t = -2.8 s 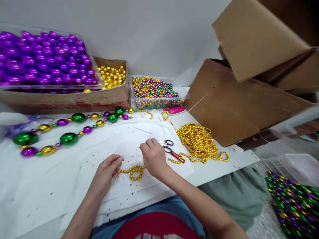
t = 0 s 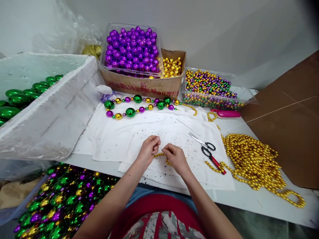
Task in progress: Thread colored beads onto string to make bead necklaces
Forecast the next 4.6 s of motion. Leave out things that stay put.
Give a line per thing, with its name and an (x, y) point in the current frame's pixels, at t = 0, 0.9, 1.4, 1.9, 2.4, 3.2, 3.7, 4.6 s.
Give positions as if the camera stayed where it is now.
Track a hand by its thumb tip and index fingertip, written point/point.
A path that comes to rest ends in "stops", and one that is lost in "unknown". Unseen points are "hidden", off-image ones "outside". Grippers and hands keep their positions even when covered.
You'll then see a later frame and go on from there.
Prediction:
short gold bead strand on white string: (162, 156) (169, 157) (166, 156) (167, 155) (164, 153) (169, 157) (164, 151) hidden
left hand: (161, 138)/(158, 141) (164, 143)/(161, 146) (160, 140)/(161, 144) (159, 149)/(160, 147) (161, 142)/(162, 141) (164, 145)/(163, 146) (163, 146)/(164, 146) (166, 147)/(165, 147)
right hand: (163, 150)/(163, 154) (164, 141)/(166, 141) (167, 139)/(164, 140) (162, 149)/(158, 150) (165, 143)/(164, 146) (167, 142)/(165, 142) (167, 147)/(163, 148) (169, 148)/(164, 146)

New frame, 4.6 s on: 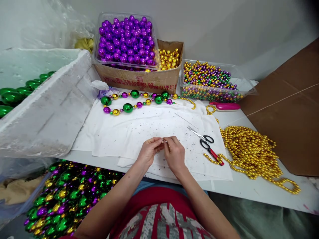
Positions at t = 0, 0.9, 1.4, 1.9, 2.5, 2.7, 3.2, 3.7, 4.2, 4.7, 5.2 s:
short gold bead strand on white string: hidden (170, 151) (169, 150) (168, 150) (165, 149) (169, 150) (157, 141) (172, 128) (184, 132) (181, 136) (172, 137)
left hand: (163, 141)/(162, 141) (165, 143)/(165, 144) (163, 141)/(162, 143) (159, 140)/(157, 145) (150, 133)/(149, 132) (165, 139)/(166, 134) (182, 156)/(180, 162) (156, 145)/(156, 150) (174, 150)/(174, 156) (167, 148)/(167, 154) (192, 156)/(196, 150)
right hand: (167, 142)/(161, 140) (173, 136)/(173, 136) (170, 136)/(170, 139) (181, 128)/(180, 132) (209, 136)/(206, 134) (204, 154)/(200, 154) (214, 157)/(210, 159) (249, 159)/(246, 162) (191, 153)/(185, 145) (240, 161)/(235, 162) (221, 166)/(214, 168)

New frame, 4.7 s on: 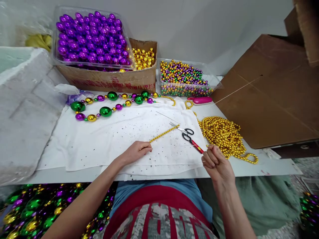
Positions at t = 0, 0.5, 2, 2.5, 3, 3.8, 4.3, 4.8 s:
short gold bead strand on white string: (164, 133) (157, 136) stops
black-handled scissors: (184, 132) (184, 132) (201, 134) (198, 152) (201, 150) (225, 196) (231, 207) (216, 163)
left hand: (151, 148)/(151, 154) (174, 151)/(177, 145) (175, 144)/(173, 147) (193, 159)/(190, 162) (193, 156)/(190, 159) (210, 163)/(208, 165) (223, 184)/(220, 187) (189, 143)/(186, 146)
right hand: (213, 147)/(209, 150) (199, 155)/(194, 158) (204, 139)/(202, 131) (193, 160)/(193, 150) (193, 156)/(197, 148) (235, 208)/(216, 195) (232, 212)/(220, 202) (215, 169)/(214, 160)

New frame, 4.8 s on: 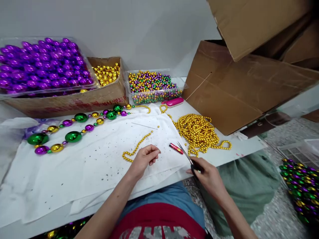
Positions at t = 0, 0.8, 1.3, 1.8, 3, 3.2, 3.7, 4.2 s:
black-handled scissors: (191, 163) (170, 132) (170, 131) (172, 132) (169, 133) stops
pile of gold bead chains: (197, 132) (197, 132) (197, 132) (197, 132) (197, 131) (194, 130) (189, 120) (192, 120)
left hand: (159, 151)/(158, 154) (95, 139)/(94, 139) (97, 145)/(96, 145) (102, 149)/(102, 148) (147, 153)/(146, 157) (158, 158)/(157, 164) (164, 156)/(163, 161) (164, 158)/(164, 161)
right hand: (191, 168)/(190, 159) (170, 139)/(173, 134) (170, 137)/(172, 134) (172, 139)/(173, 132) (208, 133)/(206, 135) (205, 137)/(202, 137) (200, 120)/(197, 121) (216, 137)/(214, 138)

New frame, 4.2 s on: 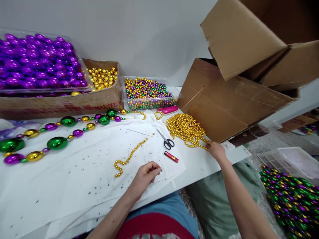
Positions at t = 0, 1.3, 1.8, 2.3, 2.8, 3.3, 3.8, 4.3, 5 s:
short gold bead strand on white string: (129, 159) (129, 159) (124, 157) (154, 150) (143, 139) stops
left hand: (161, 169)/(162, 172) (124, 147)/(125, 142) (95, 151)/(95, 144) unknown
right hand: (209, 146)/(207, 147) (129, 158)/(127, 160) (135, 178)/(139, 184) (135, 191)/(133, 195) (137, 140)/(134, 132) (138, 150)/(141, 150) unknown

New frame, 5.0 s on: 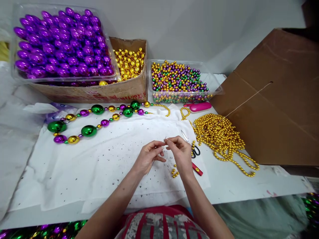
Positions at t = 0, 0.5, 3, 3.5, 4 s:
short gold bead strand on white string: (175, 172) (175, 172) (155, 131) (167, 126) (173, 151)
left hand: (163, 148)/(164, 145) (162, 149)/(163, 146) (132, 136)/(134, 142) (144, 138)/(144, 142) (142, 171)/(139, 179)

